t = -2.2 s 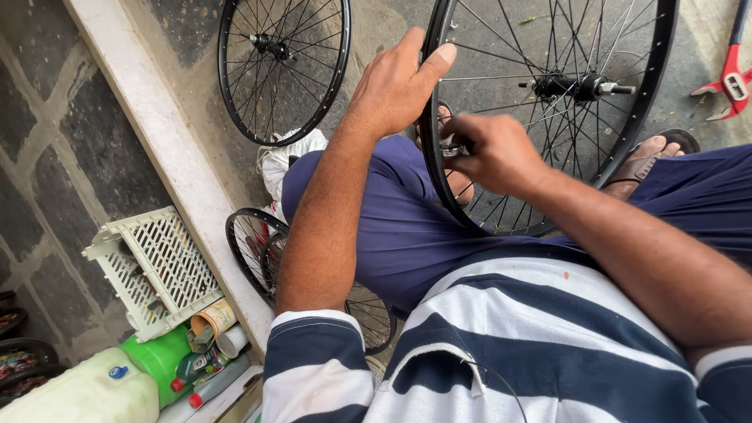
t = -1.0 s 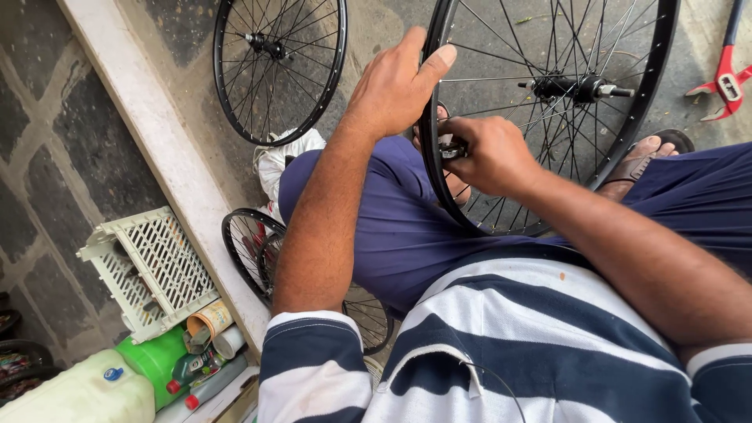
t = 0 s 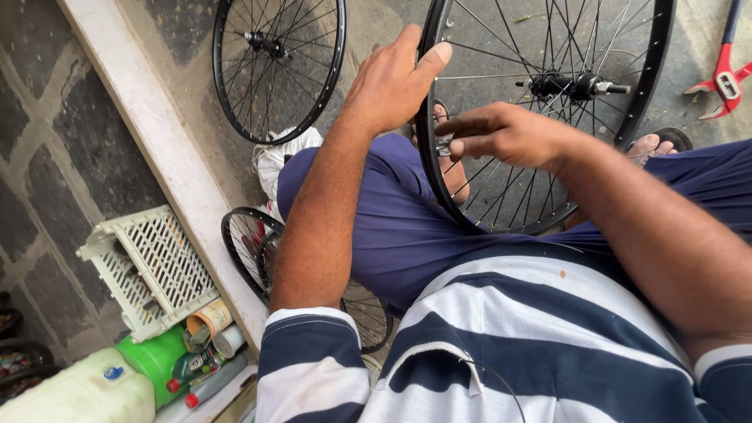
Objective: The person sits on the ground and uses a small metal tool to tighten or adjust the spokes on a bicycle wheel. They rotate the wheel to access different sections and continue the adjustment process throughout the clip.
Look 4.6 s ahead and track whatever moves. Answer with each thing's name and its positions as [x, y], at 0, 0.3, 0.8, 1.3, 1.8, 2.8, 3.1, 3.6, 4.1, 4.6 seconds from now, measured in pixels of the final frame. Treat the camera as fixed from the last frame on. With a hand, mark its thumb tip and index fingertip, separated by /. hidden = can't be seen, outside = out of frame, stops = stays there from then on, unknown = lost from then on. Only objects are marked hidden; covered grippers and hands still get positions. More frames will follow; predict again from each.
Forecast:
small metal spoke wrench: [444, 146] [447, 155] [462, 125] [451, 139] [449, 143] [447, 133] [449, 137] [446, 143] stops
left hand: [444, 50]/[423, 56] [452, 13]/[430, 22] [437, 76]/[417, 59] [447, 68]/[425, 64] [449, 69]/[421, 69] [448, 37]/[426, 58] [450, 40]/[427, 58] stops
right hand: [451, 152]/[435, 131] [445, 169]/[446, 148] [463, 143]/[467, 125] [439, 150]/[441, 125] [448, 157]/[442, 132] [448, 158]/[444, 121] [447, 167]/[446, 133] [446, 155]/[444, 135] [444, 157]/[452, 138] [442, 153]/[450, 136]

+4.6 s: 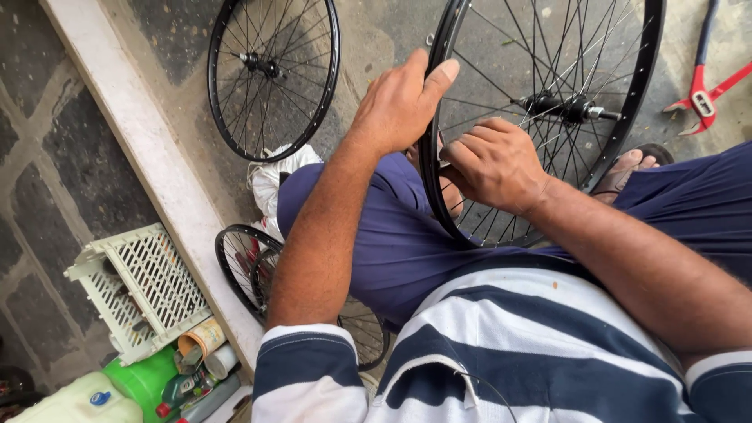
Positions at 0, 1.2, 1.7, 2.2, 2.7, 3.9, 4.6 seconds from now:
small metal spoke wrench: [443, 162] [467, 187] [444, 158] [447, 166] stops
left hand: [453, 66]/[428, 81] [437, 99]/[426, 38] [433, 112]/[424, 58] [438, 111]/[430, 62] [448, 94]/[429, 65] [442, 92]/[423, 74] [446, 93]/[424, 72]
right hand: [441, 172]/[449, 155] [467, 202]/[465, 188] [451, 162]/[447, 154] [454, 184]/[450, 165] [446, 182]/[461, 164] [444, 182]/[444, 157] [447, 182]/[446, 154]

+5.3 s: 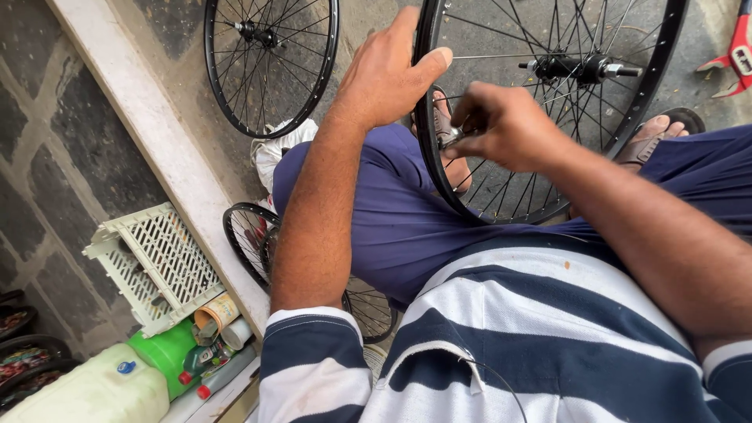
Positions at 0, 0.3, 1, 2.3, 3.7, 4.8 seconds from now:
small metal spoke wrench: [451, 136] [447, 137] [450, 132] [441, 119] [444, 123] [440, 130]
left hand: [448, 53]/[426, 26] [445, 55]/[425, 37] [452, 11]/[430, 11] [439, 10]/[415, 46] [439, 16]/[416, 51] [442, 25]/[421, 53]
right hand: [451, 154]/[460, 125] [456, 137]/[449, 131] [447, 150]/[454, 126] [450, 136]/[450, 119] [446, 129]/[448, 111] [447, 137]/[445, 125]

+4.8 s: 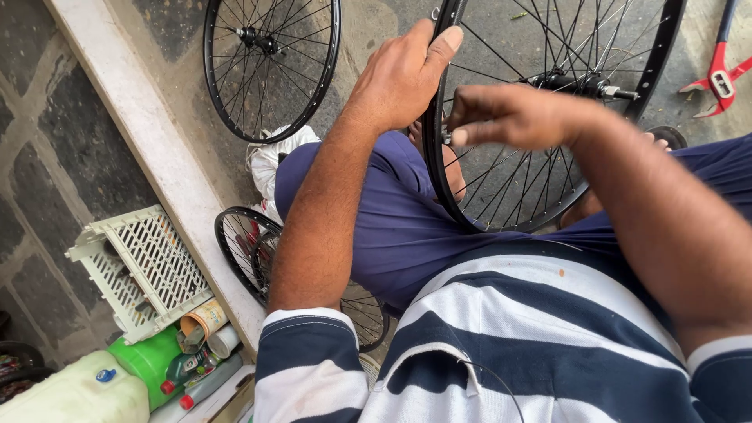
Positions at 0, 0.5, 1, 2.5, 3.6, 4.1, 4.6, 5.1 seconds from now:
left hand: [453, 35]/[430, 61] [454, 33]/[429, 60] [458, 31]/[433, 49] [459, 42]/[428, 62] [460, 44]/[428, 65] [460, 32]/[427, 50] [465, 30]/[428, 44] [466, 21]/[436, 43]
right hand: [454, 142]/[452, 131] [453, 145]/[440, 114] [448, 155]/[458, 129] [457, 131]/[456, 117] [447, 151]/[438, 110] [445, 151]/[453, 122] [444, 146]/[456, 124] [449, 153]/[434, 125]

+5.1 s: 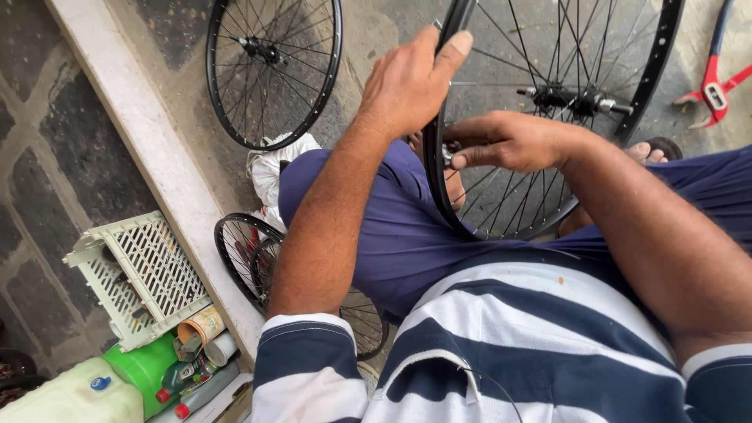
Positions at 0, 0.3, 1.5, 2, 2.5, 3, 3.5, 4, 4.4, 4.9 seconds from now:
black spoked bicycle wheel: [556, 99] [557, 94] [550, 90] [553, 94] [558, 92] [546, 112] [567, 80] [566, 85] [567, 76] [562, 75]
small metal spoke wrench: [449, 156] [455, 153] [452, 153] [451, 155] [452, 159] [446, 170] [473, 125] [458, 146] [457, 145] [454, 140]
left hand: [465, 41]/[437, 61] [468, 38]/[437, 53] [470, 43]/[447, 25] [470, 47]/[440, 55] [471, 48]/[440, 63] [468, 41]/[445, 22] [455, 63]/[432, 52] [460, 45]/[429, 69] [457, 48]/[430, 58] [450, 52]/[423, 71]
right hand: [449, 166]/[435, 140] [451, 168]/[454, 146] [454, 166]/[440, 139] [454, 173]/[459, 156] [451, 170]/[438, 150] [446, 180]/[444, 165] [472, 141]/[476, 125] [453, 160]/[449, 126] [456, 160]/[450, 122] [460, 151]/[460, 141]

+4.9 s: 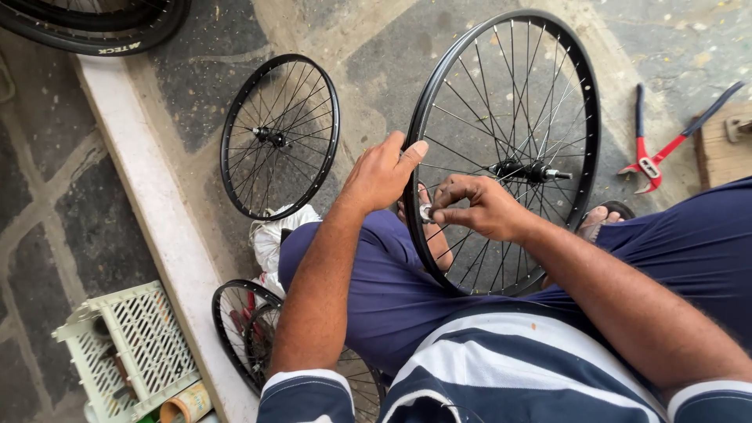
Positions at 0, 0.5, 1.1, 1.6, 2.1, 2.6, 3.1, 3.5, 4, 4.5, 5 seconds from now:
small metal spoke wrench: [428, 213] [429, 211] [432, 209] [433, 212] [434, 210] [435, 216] [431, 219] [436, 217] [442, 219] [428, 198] [436, 211]
left hand: [422, 146]/[403, 158] [426, 140]/[408, 147] [427, 143]/[408, 155] [429, 144]/[408, 154] [430, 144]/[411, 151] [434, 146]/[415, 156] [431, 144]/[410, 154] [439, 145]/[417, 152] [444, 129]/[429, 107] [420, 154]/[407, 141] [422, 140]/[411, 149]
right hand: [433, 221]/[434, 213] [436, 217]/[438, 210] [429, 225]/[428, 199] [429, 231]/[438, 208] [430, 227]/[429, 202] [441, 229]/[427, 205] [434, 225]/[431, 205] [440, 231]/[424, 205] [441, 229]/[440, 218] [431, 209]/[430, 196] [429, 227]/[424, 199]

